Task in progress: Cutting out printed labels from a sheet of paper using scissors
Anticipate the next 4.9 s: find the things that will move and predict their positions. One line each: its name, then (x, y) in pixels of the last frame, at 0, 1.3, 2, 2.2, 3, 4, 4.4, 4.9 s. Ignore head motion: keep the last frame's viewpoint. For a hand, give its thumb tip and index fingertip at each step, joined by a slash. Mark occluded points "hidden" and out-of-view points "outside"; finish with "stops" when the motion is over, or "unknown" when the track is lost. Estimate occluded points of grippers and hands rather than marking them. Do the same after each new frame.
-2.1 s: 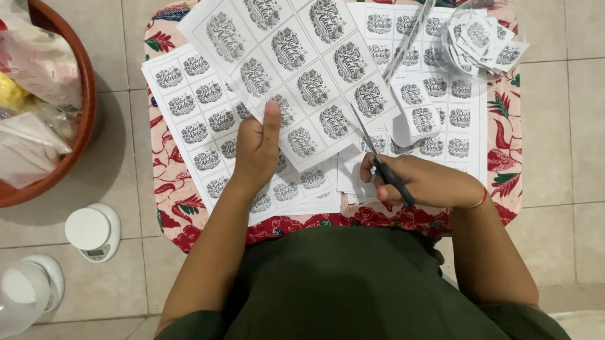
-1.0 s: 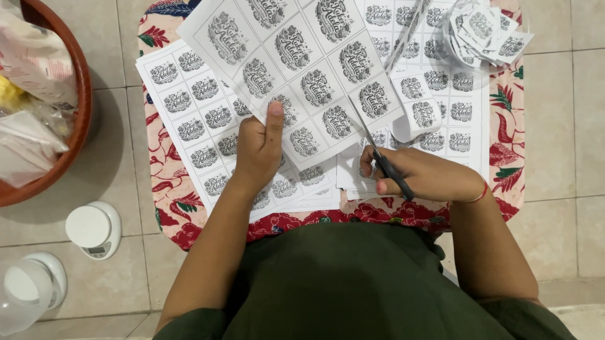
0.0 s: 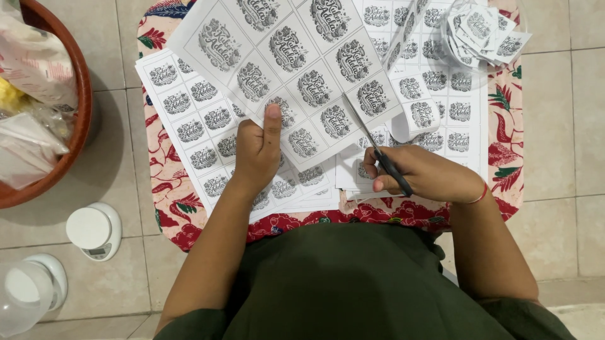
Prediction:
black-handled scissors: (376, 151) (380, 156) (380, 156) (380, 156) (380, 152) (377, 158) (408, 166) (382, 156)
printed label sheet: (293, 66) (321, 80) (321, 81) (321, 81) (319, 80) (308, 76) (281, 66) (335, 102)
left hand: (271, 113)/(276, 157) (296, 127)/(281, 169) (298, 130)/(282, 169) (296, 129)/(281, 168) (296, 128)/(282, 168) (290, 121)/(285, 164) (271, 119)/(253, 166) (303, 148)/(281, 188)
right hand: (365, 184)/(375, 181) (369, 186)/(379, 186) (367, 187)/(384, 190) (367, 186)/(385, 190) (361, 183)/(381, 189) (379, 189)/(357, 184) (427, 203)/(391, 200) (386, 188)/(369, 191)

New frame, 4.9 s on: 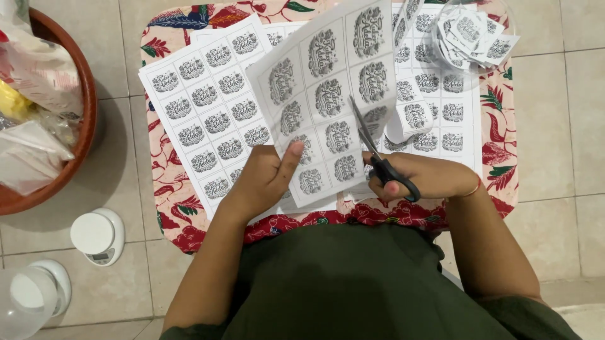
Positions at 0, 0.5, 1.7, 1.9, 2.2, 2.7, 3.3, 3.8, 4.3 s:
black-handled scissors: (375, 156) (371, 154) (375, 149) (375, 149) (374, 146) (372, 144) (370, 142) stops
printed label sheet: (329, 104) (331, 106) (344, 122) (343, 121) (343, 123) (341, 122) (339, 121) stops
left hand: (298, 149)/(278, 188) (300, 151)/(282, 191) (310, 157)/(289, 193) (308, 159)/(289, 196) (310, 160)/(291, 198) (310, 158)/(294, 196) (310, 156)/(294, 195) (309, 157)/(293, 195) (307, 159)/(288, 198)
right hand: (379, 186)/(364, 191) (382, 186)/(376, 200) (375, 175)/(364, 182) (376, 174)/(366, 179) (375, 169)/(364, 174) (367, 171)/(346, 163) (362, 172)/(356, 174) (355, 168)/(355, 172) (356, 169)/(362, 175)

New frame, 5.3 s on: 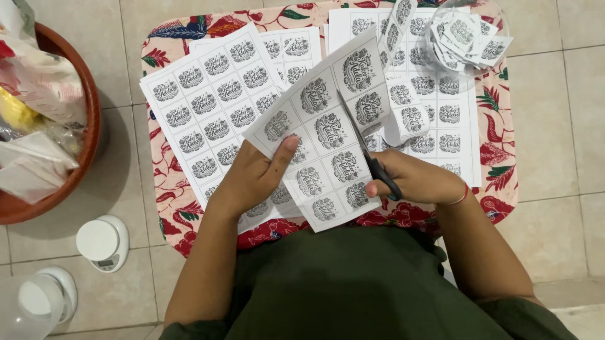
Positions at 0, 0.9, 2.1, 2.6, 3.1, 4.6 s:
black-handled scissors: (367, 153) (369, 152) (367, 133) (360, 113) stops
left hand: (294, 142)/(304, 132) (296, 145)/(304, 113) (301, 140)/(302, 171) (302, 132)/(298, 165) (304, 131)/(308, 147) (311, 133)/(321, 134)
right hand: (362, 192)/(375, 190) (360, 187)/(376, 190) (360, 167)/(331, 152) (341, 138)/(318, 126) (337, 132)/(318, 134) (350, 141)/(324, 127)

